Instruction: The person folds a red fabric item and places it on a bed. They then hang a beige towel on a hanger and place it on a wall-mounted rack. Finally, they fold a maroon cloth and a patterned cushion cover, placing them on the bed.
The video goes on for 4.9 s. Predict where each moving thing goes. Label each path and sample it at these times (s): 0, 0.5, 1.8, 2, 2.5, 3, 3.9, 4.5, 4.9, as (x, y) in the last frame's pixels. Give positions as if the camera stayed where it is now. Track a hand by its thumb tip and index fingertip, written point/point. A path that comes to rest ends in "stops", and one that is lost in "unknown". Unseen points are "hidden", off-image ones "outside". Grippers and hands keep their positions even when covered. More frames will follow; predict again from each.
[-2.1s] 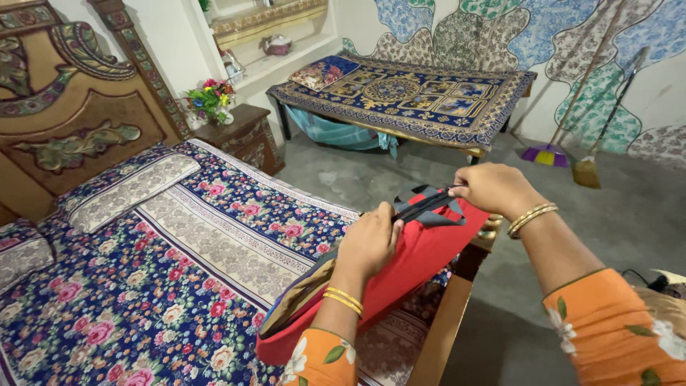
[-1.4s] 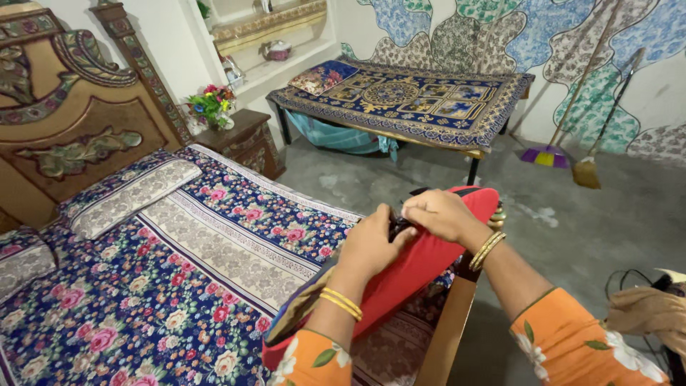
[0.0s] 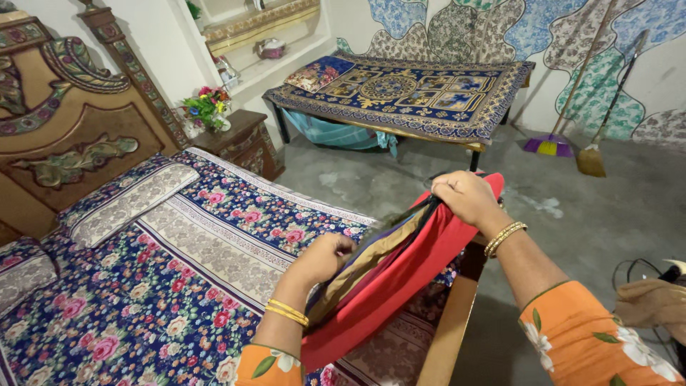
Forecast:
round red zippered fabric bag: (397, 272) (406, 264) (396, 264) (395, 266) (390, 264) (386, 262) stops
left hand: (352, 258)/(360, 254) (363, 227)/(353, 227) (377, 216)/(362, 224) (377, 216)/(364, 224) (371, 213)/(358, 221) (358, 209)/(345, 217) (363, 207)/(353, 215) (366, 210)/(355, 219) (369, 212)/(359, 220)
right hand: (435, 187)/(444, 197) (436, 183)/(444, 189) (375, 245)/(395, 219) (382, 248)/(393, 213) (388, 242)/(393, 209) (394, 223)/(394, 210) (420, 239)/(406, 234) (386, 234)/(395, 228) (388, 243)/(396, 233)

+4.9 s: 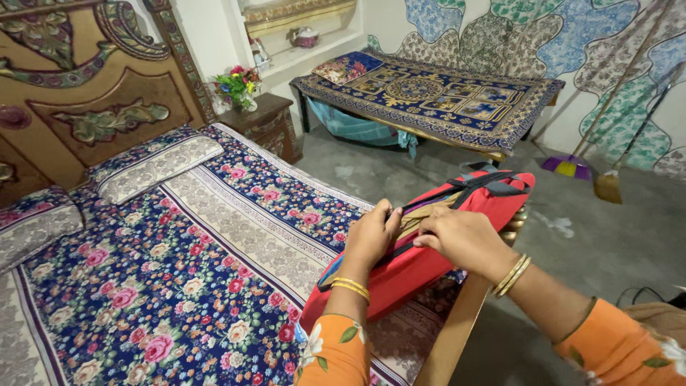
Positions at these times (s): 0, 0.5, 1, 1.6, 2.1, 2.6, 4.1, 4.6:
round red zippered fabric bag: (412, 261) (421, 255) (423, 252) (423, 256) (424, 254) (424, 258) (416, 251) (414, 258)
left hand: (400, 209)/(388, 217) (398, 211)/(388, 218) (405, 232)/(388, 230) (408, 233)/(393, 233) (413, 235)/(394, 233) (416, 234)/(391, 221) (353, 234)/(354, 234) (370, 214)/(357, 213)
right hand: (418, 242)/(427, 233) (409, 223)/(412, 216) (432, 196)/(425, 193) (473, 189)/(473, 178) (473, 188)/(476, 194) (412, 215)/(419, 222) (422, 189)/(434, 208) (448, 166)/(448, 186)

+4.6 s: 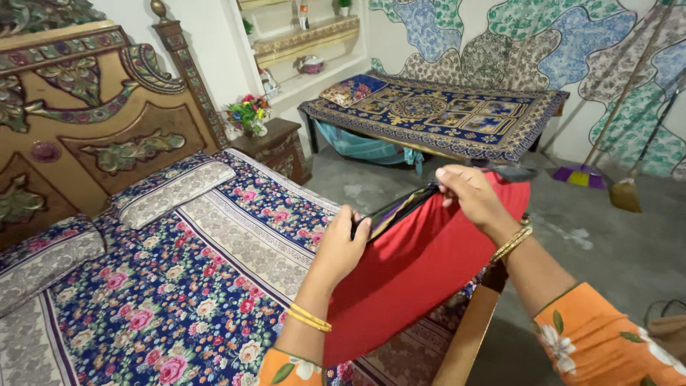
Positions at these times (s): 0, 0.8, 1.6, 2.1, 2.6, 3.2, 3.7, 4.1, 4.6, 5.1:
round red zippered fabric bag: (413, 265) (417, 268) (401, 276) (396, 275) (400, 272) (402, 275) stops
left hand: (367, 223)/(356, 222) (401, 201)/(388, 203) (380, 220)/(366, 211) (380, 227)/(371, 210) (385, 209)/(384, 214) (373, 199)/(369, 205) (385, 205)/(378, 207) (392, 216)/(382, 214) (397, 230)/(387, 224) (399, 233)/(390, 227)
right hand: (442, 173)/(444, 192) (423, 220)/(416, 213) (401, 238)/(399, 231) (393, 235)/(391, 222) (404, 219)/(406, 212) (393, 213)/(392, 209) (392, 216)/(397, 214) (399, 222)/(401, 212) (451, 186)/(448, 177) (456, 197)/(447, 197)

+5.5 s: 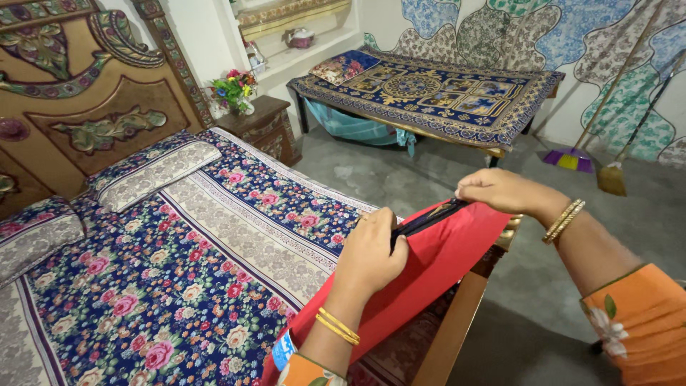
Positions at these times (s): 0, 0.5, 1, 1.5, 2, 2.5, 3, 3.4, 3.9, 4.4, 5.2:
round red zippered fabric bag: (399, 285) (400, 288) (403, 288) (406, 283) (406, 275) (410, 277) (383, 277) (365, 291) (352, 271) (337, 254) (315, 270)
left hand: (402, 237)/(390, 227) (405, 242)/(424, 206) (417, 247)/(426, 216) (360, 218)/(362, 191) (356, 229)/(342, 219) (389, 277)/(362, 253) (319, 274)/(288, 267) (247, 259)/(244, 252) (340, 253)/(307, 218) (301, 222)/(277, 213) (312, 344)/(317, 329)
right hand: (458, 196)/(467, 204) (461, 185)/(459, 196) (461, 191)/(471, 207) (411, 205)/(420, 223) (416, 195)/(426, 214) (368, 233)/(380, 233) (382, 213)/(393, 169) (343, 238)/(357, 192) (359, 260)/(339, 193) (371, 188)/(367, 163) (371, 308)/(367, 305)

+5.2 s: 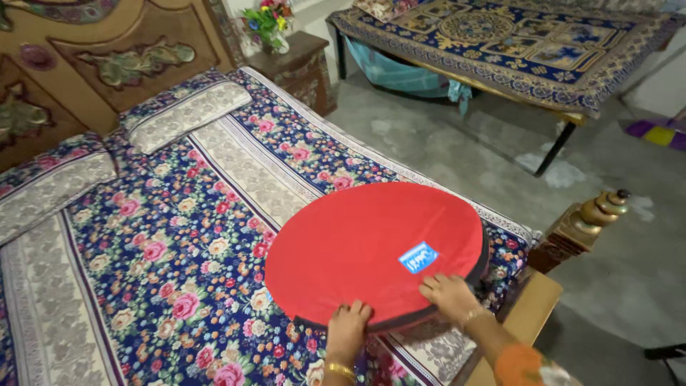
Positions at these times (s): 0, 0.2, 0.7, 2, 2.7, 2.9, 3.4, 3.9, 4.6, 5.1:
round red zippered fabric bag: (375, 255) (370, 267) (362, 265) (439, 292) (439, 292) hidden hidden hidden hidden hidden
left hand: (363, 329)/(369, 315) (364, 351)/(367, 338) (378, 332)/(368, 299) outside outside outside outside outside outside outside
right hand: (432, 299)/(427, 295) (434, 325)/(425, 315) (388, 331)/(383, 294) outside outside outside outside outside outside outside

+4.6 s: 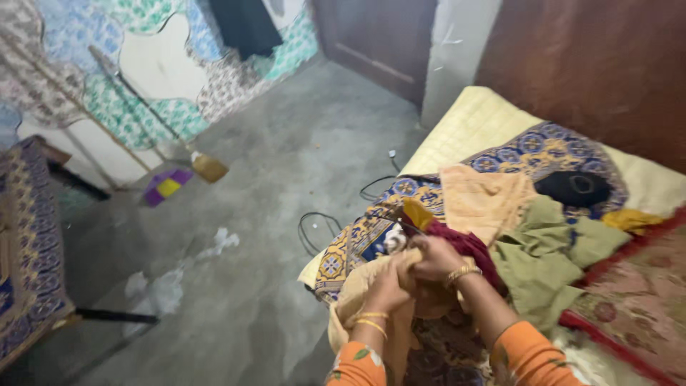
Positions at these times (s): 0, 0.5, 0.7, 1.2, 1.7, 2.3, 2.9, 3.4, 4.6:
beige towel: (388, 298) (425, 227) (409, 220) (369, 210) (375, 190) (274, 155) (227, 133) (248, 87) outside
left hand: (413, 290)/(406, 253) (439, 175)/(443, 141) (420, 143)/(416, 99) (320, 134)/(318, 80) (227, 155)/(204, 127) (44, 189)/(57, 149) outside outside outside
right hand: (415, 266)/(411, 249) (453, 213)/(454, 158) (442, 224)/(427, 197) (417, 238)/(406, 212) (419, 45)/(399, 13) outside outside outside outside

